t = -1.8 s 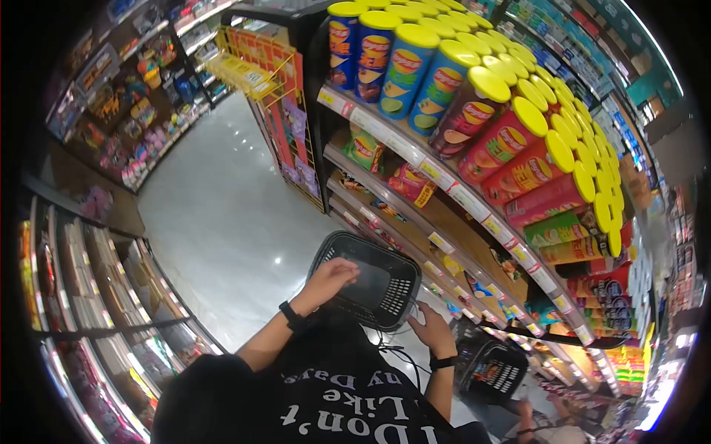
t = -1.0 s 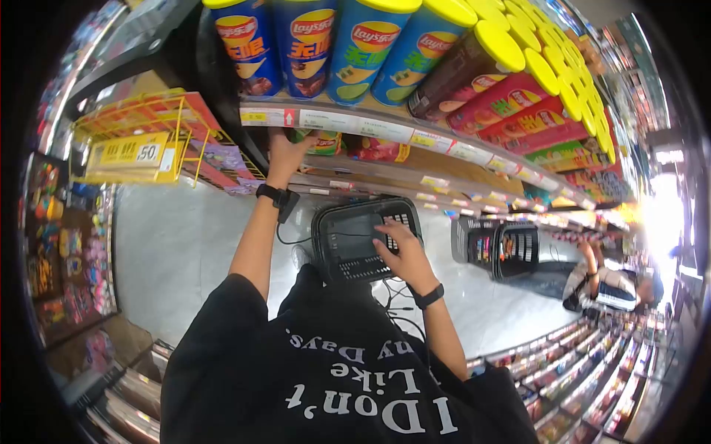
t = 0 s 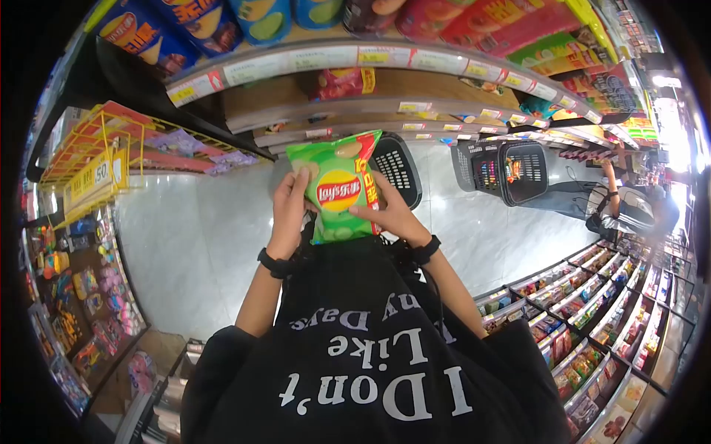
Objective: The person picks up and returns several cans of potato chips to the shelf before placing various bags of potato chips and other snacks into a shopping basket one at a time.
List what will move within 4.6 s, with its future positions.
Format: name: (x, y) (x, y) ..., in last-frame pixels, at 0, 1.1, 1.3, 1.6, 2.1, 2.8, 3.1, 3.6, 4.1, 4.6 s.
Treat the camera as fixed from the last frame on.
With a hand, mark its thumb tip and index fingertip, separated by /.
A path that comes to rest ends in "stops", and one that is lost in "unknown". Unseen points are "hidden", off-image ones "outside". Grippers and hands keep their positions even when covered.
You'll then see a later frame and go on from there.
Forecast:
green Lay's chip bag: (338, 189) (365, 198) (363, 182) (355, 177) (355, 195) (348, 194) (341, 193) (338, 187) stops
pink Lay's chip bag: (342, 83) (342, 83) (342, 83) (342, 83) (342, 83) (342, 83) (342, 83) (342, 83) (342, 83) (353, 74)
left hand: (307, 173)/(315, 173) (346, 211)/(335, 207) (330, 209)/(318, 198) (326, 219)/(325, 215) (358, 233)/(353, 222) (339, 200)/(344, 207) (336, 200)/(335, 205) (339, 196)/(335, 198) (331, 169)/(322, 161) (343, 107)/(327, 89)
right hand: (352, 212)/(356, 171) (373, 198)/(372, 193) (365, 181)/(365, 178) (357, 167)/(358, 172) (353, 192)/(356, 191) (348, 191)/(351, 192) (341, 192)/(342, 189) (341, 193)/(337, 189) (353, 145)/(351, 137) (366, 101)/(377, 79)

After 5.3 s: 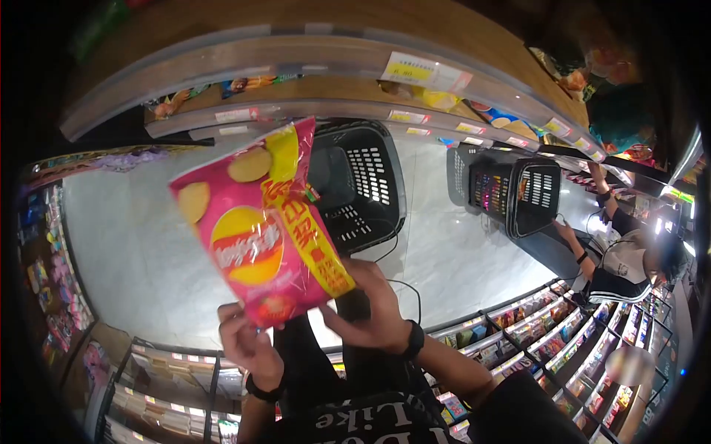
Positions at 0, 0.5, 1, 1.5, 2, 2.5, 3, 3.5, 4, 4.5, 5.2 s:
pink Lay's chip bag: (261, 228) (307, 228) (311, 227) (289, 210) (270, 189) (291, 205) (287, 197) (283, 188) (286, 197) stops
pale yellow-green Lay's chip bag: hidden hidden hidden hidden hidden hidden hidden hidden hidden (587, 77) (603, 93)
left hand: (263, 335)/(244, 314) (290, 270)/(285, 256) (299, 247)/(296, 242) (273, 218)/(270, 219) (253, 194)/(252, 196) (278, 212)/(276, 206) (279, 211)/(276, 213) (293, 213)/(294, 213) (290, 232)/(286, 236) (274, 240)/(276, 238) (414, 205)/(410, 202)
right hand: (325, 306)/(340, 260) (328, 259)/(339, 226) (326, 230)/(333, 219) (306, 192)/(316, 189) (291, 171)/(296, 172) (313, 204)/(314, 203) (307, 193)/(305, 189) (300, 196)/(301, 191) (342, 214)/(343, 210) (557, 122)/(579, 116) (606, 128)/(610, 115)

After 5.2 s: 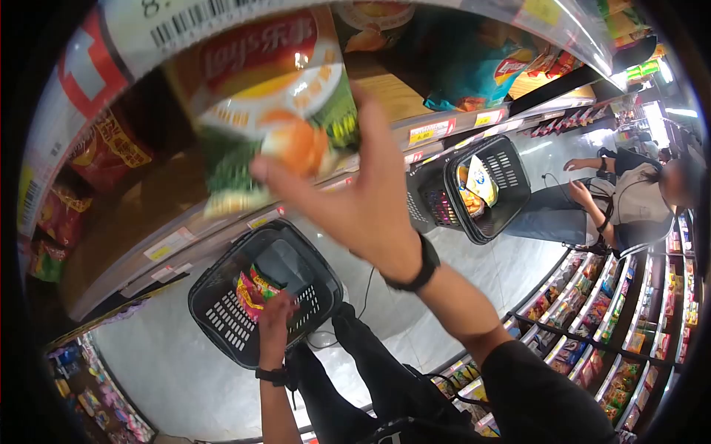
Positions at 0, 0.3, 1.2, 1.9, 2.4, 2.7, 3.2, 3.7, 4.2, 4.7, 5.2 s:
pale yellow-green Lay's chip bag: (272, 105) (259, 284) (257, 362) (249, 332) (241, 297) (248, 291) stops
teal Lay's chip bag: (478, 69) (478, 69) (478, 69) (478, 69) (478, 69) (478, 69) (478, 69) (480, 71) (330, 177) (267, 357) (244, 317)
left hand: (282, 303)/(288, 297) (220, 332)/(236, 301) (240, 372)/(256, 366) (235, 340)/(251, 340) (238, 314)/(238, 314) (252, 324)/(255, 321) (275, 292)/(274, 266) (469, 116)/(445, 83) (360, 325)/(291, 274) (247, 387)/(246, 376) (239, 347)/(231, 337)
right hand: (262, 177)/(327, 107) (306, 348)/(317, 278) (252, 369)/(257, 344) (241, 337)/(246, 330) (237, 306)/(240, 300) (263, 306)/(262, 299) (440, 166)/(464, 140) (480, 110)/(520, 69) (427, 289)/(441, 194) (281, 381)/(272, 345) (247, 330)/(241, 313)

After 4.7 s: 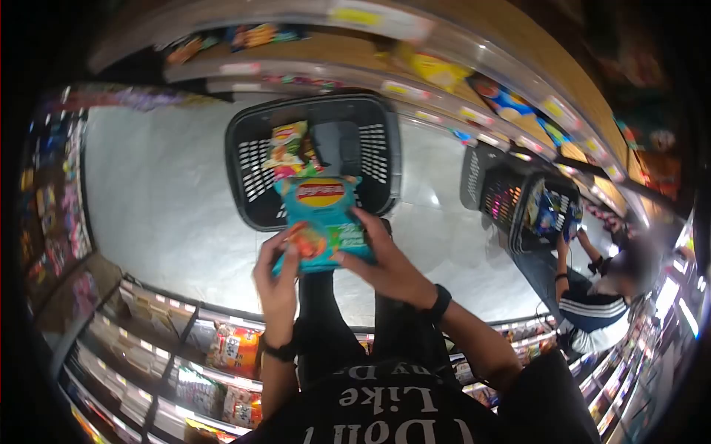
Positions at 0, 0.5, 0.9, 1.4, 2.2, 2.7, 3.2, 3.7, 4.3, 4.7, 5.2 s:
teal Lay's chip bag: (320, 222) (279, 170) (276, 143) stops
blue Lay's lime chip bag: hidden hidden hidden (554, 126) (573, 137) (486, 184) (351, 200) (352, 177) (350, 154) stops
left hand: (293, 246)/(293, 231) (264, 196)/(260, 181) (259, 181)/(259, 172) (291, 225)/(290, 220) (485, 229)/(480, 226) (419, 200)/(424, 202) (351, 203)/(349, 206) (329, 184)/(325, 186) (319, 225)/(322, 223) (290, 261)/(283, 233) (291, 320)/(291, 310)
right hand: (340, 259)/(354, 210) (284, 183)/(289, 162) (301, 190)/(296, 181) (390, 199)/(387, 195) (555, 129)/(565, 129) (465, 219)/(490, 200) (374, 214)/(375, 207) (360, 175)/(362, 172) (405, 238)/(405, 233) (403, 380)/(401, 377) (378, 404)/(373, 401)

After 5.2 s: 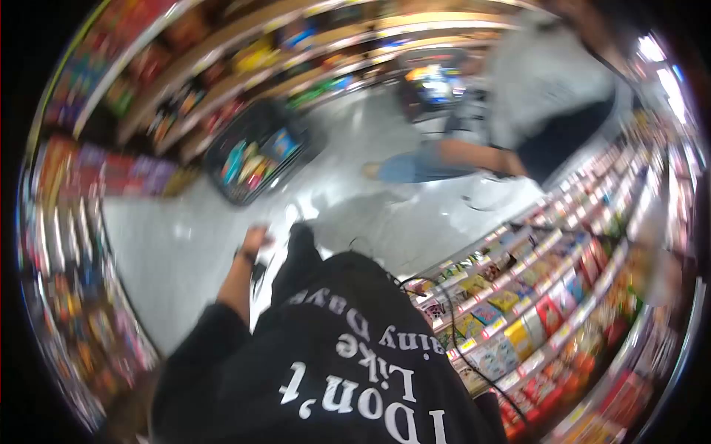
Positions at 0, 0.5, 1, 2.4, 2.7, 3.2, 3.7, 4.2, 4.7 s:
blue Lonely God snack bag: hidden hidden (432, 90) (432, 90) (432, 90) (427, 89) (430, 84) (439, 70) (446, 51)
left hand: (267, 228)/(269, 227) (313, 250)/(311, 248) (439, 175)/(433, 178) (473, 92)/(471, 96) (458, 83)/(450, 89) (436, 96)/(422, 101) (436, 99)/(431, 99) (436, 75)/(436, 80) (446, 55)/(445, 57)
right hand: (419, 308)/(414, 308) (462, 253)/(457, 253) (532, 251)/(521, 250) (535, 59)/(532, 59) (499, 41)/(497, 42) (462, 63)/(459, 64) (432, 87)/(433, 78) (441, 68)/(438, 69) (449, 47)/(445, 48)

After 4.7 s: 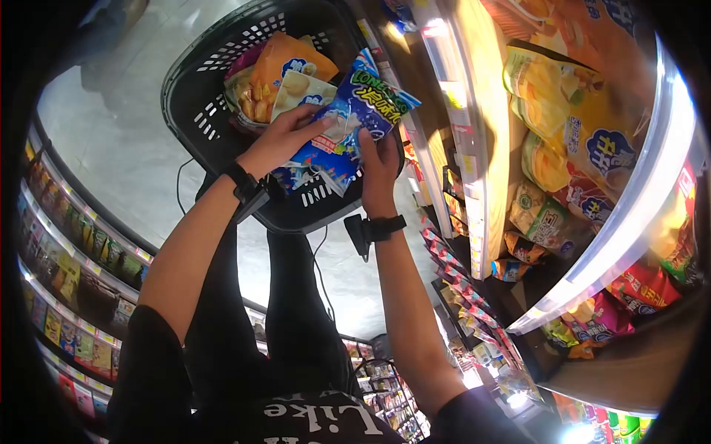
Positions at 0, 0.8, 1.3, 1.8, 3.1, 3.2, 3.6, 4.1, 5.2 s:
blue Lonely God snack bag: (353, 120) (430, 61) (428, 59) hidden hidden hidden hidden hidden hidden
blue Lonely God snack bag: (295, 178) (295, 178) (310, 151) (317, 151) (445, 158) (447, 149) (444, 116) hidden hidden
left hand: (329, 120)/(334, 118) (327, 96)/(333, 95) (309, 116)/(297, 100) (314, 159)/(300, 134) (443, 157)/(454, 128) (444, 142)/(453, 124) (447, 109)/(458, 99) (360, 128)/(370, 96) (243, 107)/(240, 105)
right hand: (366, 130)/(367, 120) (430, 69)/(446, 70) (426, 77)/(439, 78) (327, 160)/(345, 155) (448, 163)/(457, 153) (462, 152)/(466, 143) (454, 125)/(458, 118) (420, 144)/(431, 142) (300, 158)/(347, 119)

